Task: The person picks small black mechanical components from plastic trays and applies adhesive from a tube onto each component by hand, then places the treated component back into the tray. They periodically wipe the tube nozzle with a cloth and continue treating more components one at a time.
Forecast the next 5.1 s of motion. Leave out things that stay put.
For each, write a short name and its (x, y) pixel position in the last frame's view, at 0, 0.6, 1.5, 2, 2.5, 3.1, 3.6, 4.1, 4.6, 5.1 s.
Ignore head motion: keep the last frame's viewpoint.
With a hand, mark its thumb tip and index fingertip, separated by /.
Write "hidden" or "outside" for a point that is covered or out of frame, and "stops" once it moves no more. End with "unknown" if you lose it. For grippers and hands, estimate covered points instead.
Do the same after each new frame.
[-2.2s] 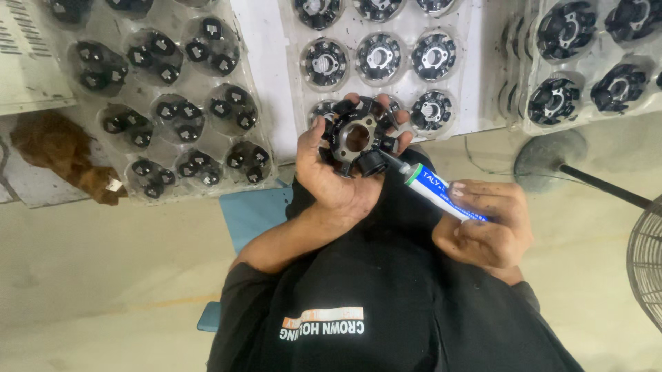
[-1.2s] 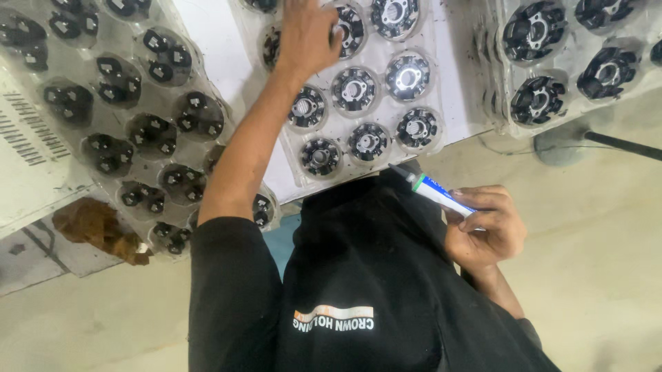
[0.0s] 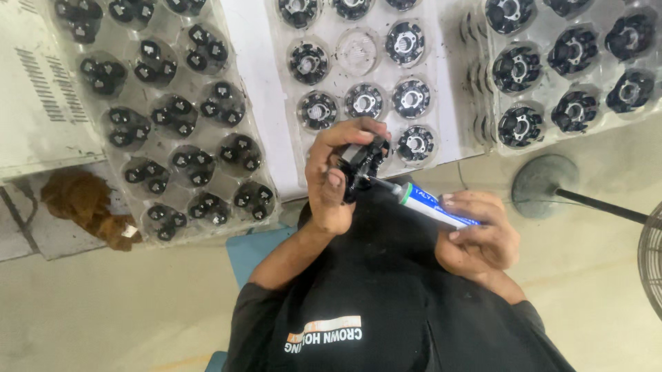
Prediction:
blue and white adhesive tube: (429, 205) (431, 216) (441, 205) (437, 202) (432, 198) (484, 187) (550, 158) (572, 118) (578, 150) (581, 162)
black stator with metal hub: (362, 165) (360, 175) (354, 148) (361, 147) (366, 137) (351, 53) (372, 48) stops
black stator with metal hub: (352, 4) hidden hidden hidden hidden hidden (345, 3) (419, 63) (557, 118) (581, 129)
left hand: (334, 175)/(361, 138) (356, 190)/(373, 153) (318, 153)/(349, 123) (325, 144)/(362, 124) (328, 134)/(365, 118) (327, 33)/(328, 33) (355, 12)/outside (423, 76)/(392, 46) (524, 144)/(515, 101) (553, 144)/(547, 106)
right hand: (443, 217)/(462, 234) (455, 219)/(466, 245) (459, 207)/(476, 237) (458, 206)/(469, 233) (449, 203)/(465, 227) (489, 206)/(513, 219) (556, 160)/(590, 185) (579, 126)/(621, 127) (588, 162)/(627, 165) (586, 175)/(636, 182)

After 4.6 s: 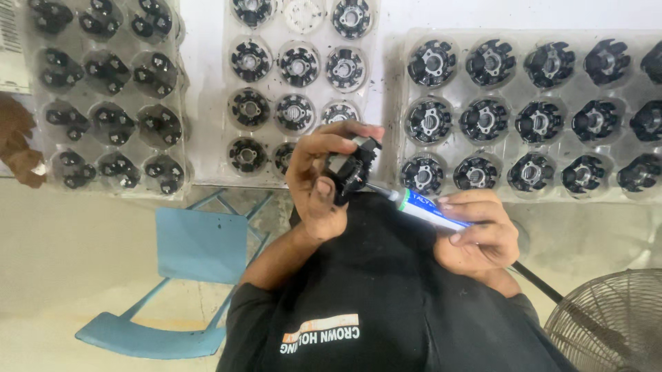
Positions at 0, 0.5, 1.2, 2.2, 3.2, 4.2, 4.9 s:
blue and white adhesive tube: (426, 209) (434, 222) (440, 217) (436, 210) (440, 200) (446, 194) (437, 212)
black stator with metal hub: (352, 167) (366, 190) (353, 178) (364, 162) (312, 6) (305, 11) (305, 11)
black stator with metal hub: (345, 68) (345, 68) (345, 68) (345, 68) (345, 68) (364, 134) (384, 158)
left hand: (324, 183)/(347, 144) (348, 191)/(370, 157) (314, 173)/(343, 142) (326, 152)/(362, 134) (323, 21)/(331, 8) (331, 143)/(359, 99) (362, 169)/(387, 139)
right hand: (431, 221)/(459, 234) (438, 235)/(466, 252) (442, 230)/(466, 249) (448, 214)/(466, 242) (448, 203)/(462, 222) (453, 197)/(482, 217) (446, 223)/(470, 246)

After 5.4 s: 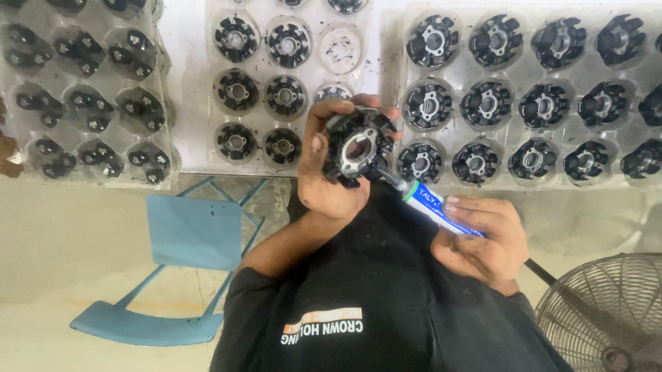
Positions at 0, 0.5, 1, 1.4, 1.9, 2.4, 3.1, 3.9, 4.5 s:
blue and white adhesive tube: (433, 206) (440, 198) (438, 194) (456, 181) (454, 180) (460, 165) (446, 196) (443, 194) (445, 190)
black stator with metal hub: (359, 148) (364, 146) (366, 142) (318, 59) (342, 50) stops
black stator with metal hub: (348, 3) (348, 3) (348, 3) (348, 3) outside (378, 52) (388, 142) (379, 127) (367, 128)
left hand: (316, 142)/(352, 114) (322, 135)/(358, 110) (326, 128)/(366, 111) (290, 46)/(302, 36) (351, 13)/outside (375, 74)/(363, 55) (360, 173)/(388, 123) (353, 140)/(381, 106) (323, 120)/(364, 97)
right hand: (445, 215)/(466, 242) (449, 204)/(467, 232) (450, 199)/(467, 227) (462, 180)/(485, 212) (458, 183)/(478, 208) (456, 175)/(491, 185) (454, 196)/(474, 227) (453, 203)/(475, 229) (451, 199)/(468, 227)

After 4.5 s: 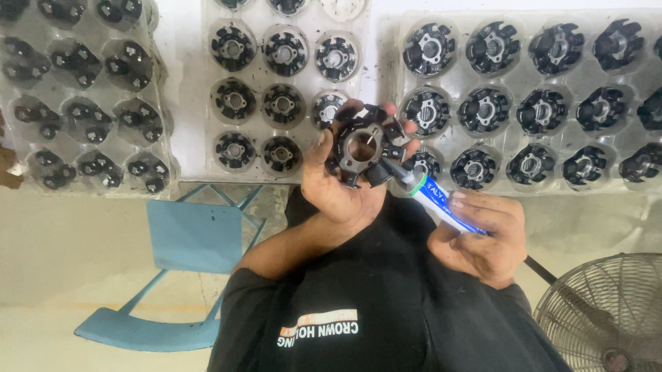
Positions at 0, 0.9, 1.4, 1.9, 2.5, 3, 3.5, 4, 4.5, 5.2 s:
blue and white adhesive tube: (442, 202) (444, 181) (460, 181) (426, 184) (338, 177) (267, 223) (258, 238) (257, 241) (270, 237) (276, 229)
black stator with metal hub: (362, 146) (351, 113) outside stops
black stator with metal hub: hidden hidden hidden hidden (202, 8) (49, 183) (62, 199) (91, 192) (153, 179) (199, 167)
left hand: (319, 135)/(360, 111) (308, 90)/(352, 71) outside unknown
right hand: (448, 210)/(465, 239) (456, 186)/(471, 220) (462, 184)/(479, 210) (426, 187)/(440, 213) (339, 187)/(362, 197) (277, 246)/(298, 255) (268, 245)/(275, 272) (270, 244)/(272, 278) (283, 238)/(283, 271) (290, 237)/(290, 266)

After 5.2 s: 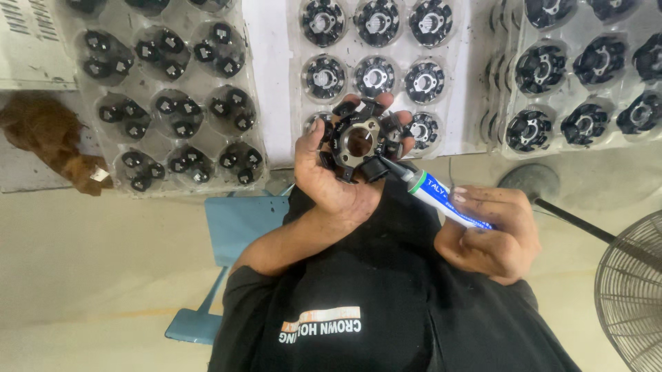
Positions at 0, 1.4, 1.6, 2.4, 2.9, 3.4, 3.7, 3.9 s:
blue and white adhesive tube: (442, 198) (476, 138) (507, 150) (453, 180) (441, 204) (442, 205) (441, 203) (448, 202)
black stator with metal hub: (359, 141) outside stops
black stator with metal hub: hidden outside outside (425, 97) (399, 150) (388, 138) (375, 135) (371, 133)
left hand: (313, 121)/(357, 101) outside outside (357, 129)/(394, 89) (376, 174)/(398, 126) (362, 160)/(386, 124) (327, 136)/(364, 108) (321, 124)/(362, 100)
right hand: (455, 205)/(475, 233) (485, 145)/(503, 160) (508, 151)/(533, 172) (460, 180)/(492, 207) (456, 209)/(474, 235) stops

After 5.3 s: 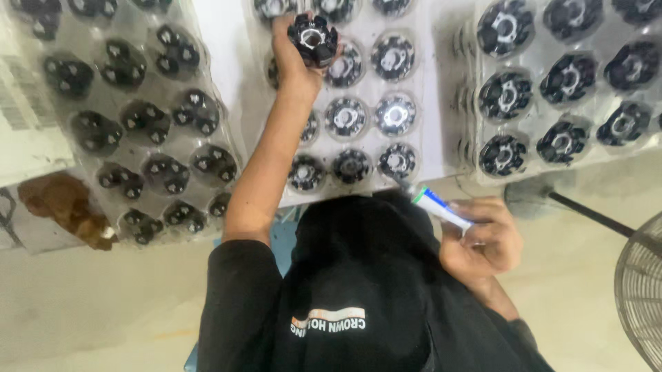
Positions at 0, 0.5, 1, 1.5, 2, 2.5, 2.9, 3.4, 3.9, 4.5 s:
blue and white adhesive tube: (442, 209) (462, 196) (515, 183) (548, 173) (564, 213) (564, 217) (570, 218) (573, 213) (567, 210) (559, 202)
black stator with metal hub: (312, 38) outside outside outside outside hidden hidden hidden hidden hidden
black stator with metal hub: outside outside outside (453, 101) (533, 177) (555, 185) (543, 183) (500, 171) (488, 164) (479, 154)
right hand: (447, 210)/(469, 236) (469, 201)/(490, 216) (524, 187)/(549, 204) (555, 177)/(583, 194) (567, 220)/(605, 241) (566, 224)/(610, 248) (569, 226)/(612, 252) (571, 220)/(614, 243) (564, 217)/(610, 242) (564, 208)/(602, 235)

